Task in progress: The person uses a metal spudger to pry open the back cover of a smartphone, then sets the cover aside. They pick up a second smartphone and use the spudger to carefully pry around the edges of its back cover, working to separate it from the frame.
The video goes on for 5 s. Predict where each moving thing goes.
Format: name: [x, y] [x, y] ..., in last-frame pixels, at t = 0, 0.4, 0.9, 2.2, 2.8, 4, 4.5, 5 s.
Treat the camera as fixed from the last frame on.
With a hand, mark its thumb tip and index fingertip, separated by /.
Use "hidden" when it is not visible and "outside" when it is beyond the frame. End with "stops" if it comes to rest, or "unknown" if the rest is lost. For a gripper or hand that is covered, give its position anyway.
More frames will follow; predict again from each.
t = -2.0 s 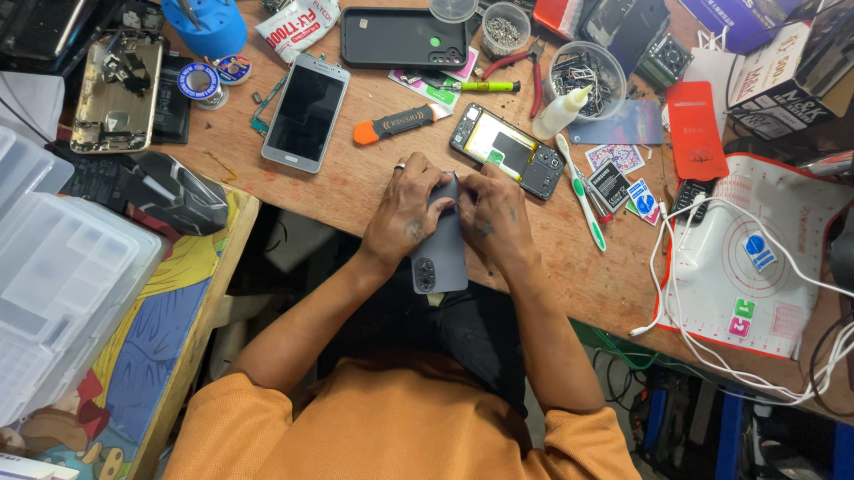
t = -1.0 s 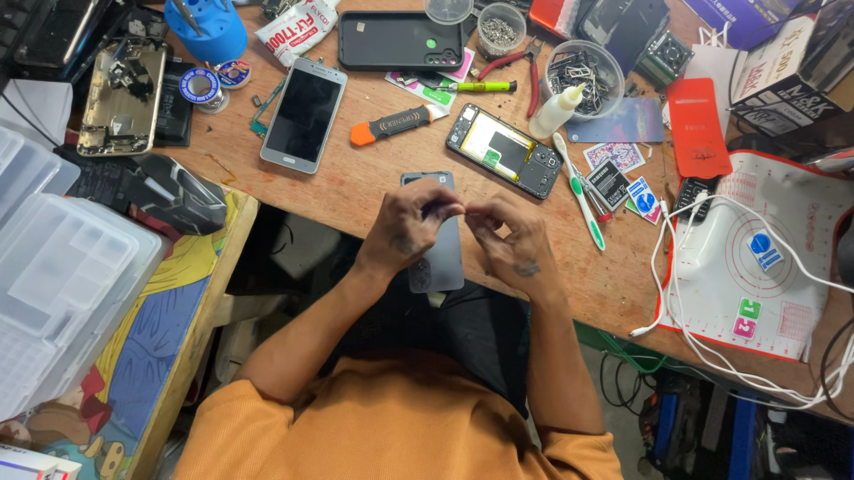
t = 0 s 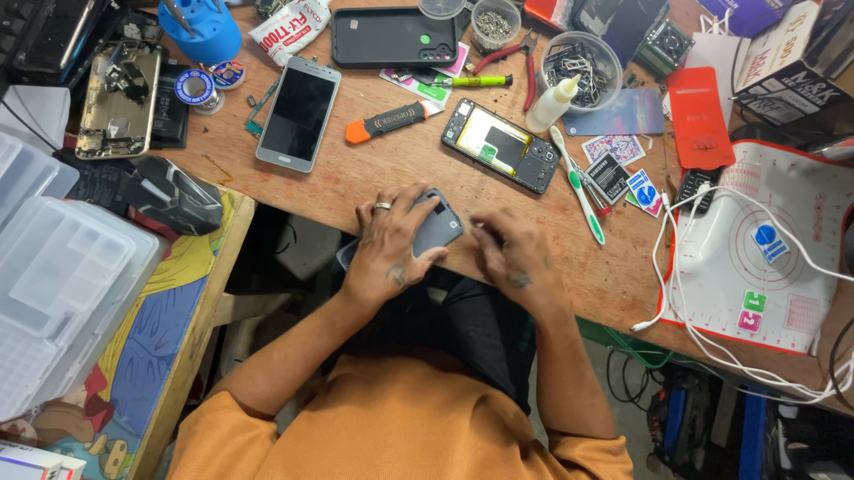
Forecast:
blue-gray smartphone: [402, 235] [397, 227] [389, 224] [345, 179] [366, 188] [419, 222] stops
thin metal spudger: [486, 231] [502, 229] [510, 223] hidden hidden [498, 245] stops
left hand: [444, 261]/[433, 201] [444, 249]/[433, 185] [417, 214]/[404, 168] [346, 146]/[340, 117] [372, 153]/[371, 123] [476, 233]/[473, 199] stops
right hand: [476, 233]/[473, 219] [489, 224]/[490, 207] [504, 216]/[506, 207] [385, 229]/[388, 183] [413, 277]/[379, 245] [495, 253]/[492, 233] stops

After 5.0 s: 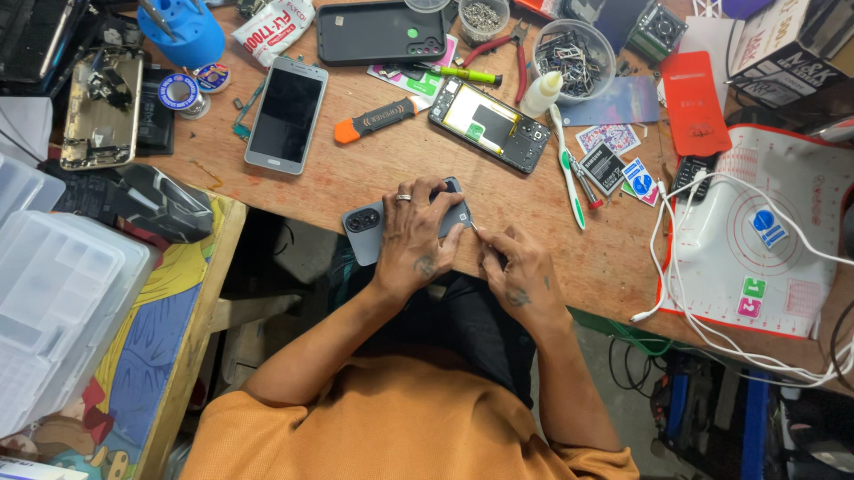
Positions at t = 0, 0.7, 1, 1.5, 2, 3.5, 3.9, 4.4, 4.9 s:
thin metal spudger: [486, 241] [484, 237] [484, 241] [485, 235] [485, 237] [483, 231] [484, 228] [498, 219] [483, 231]
right hand: [482, 251]/[478, 230] [481, 244]/[477, 224] [484, 250]/[478, 227] [483, 245]/[478, 222] [480, 243]/[478, 223] [479, 240]/[474, 217] [478, 231]/[476, 210] [495, 228]/[491, 205] [481, 238]/[476, 217]

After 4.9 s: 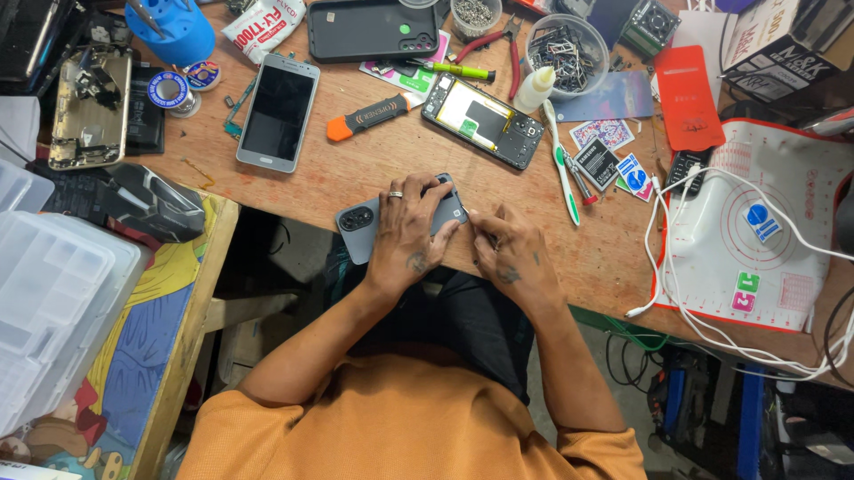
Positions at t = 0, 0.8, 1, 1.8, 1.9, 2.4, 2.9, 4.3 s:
thin metal spudger: [478, 227] [472, 222] [470, 217] [475, 225] [474, 225] [471, 221] [466, 213] [466, 213]
right hand: [476, 233]/[471, 213] [469, 228]/[464, 209] [467, 224]/[462, 203] [475, 232]/[467, 210] [472, 232]/[465, 211] [468, 228]/[463, 209] [467, 220]/[461, 201] [462, 216]/[457, 197]

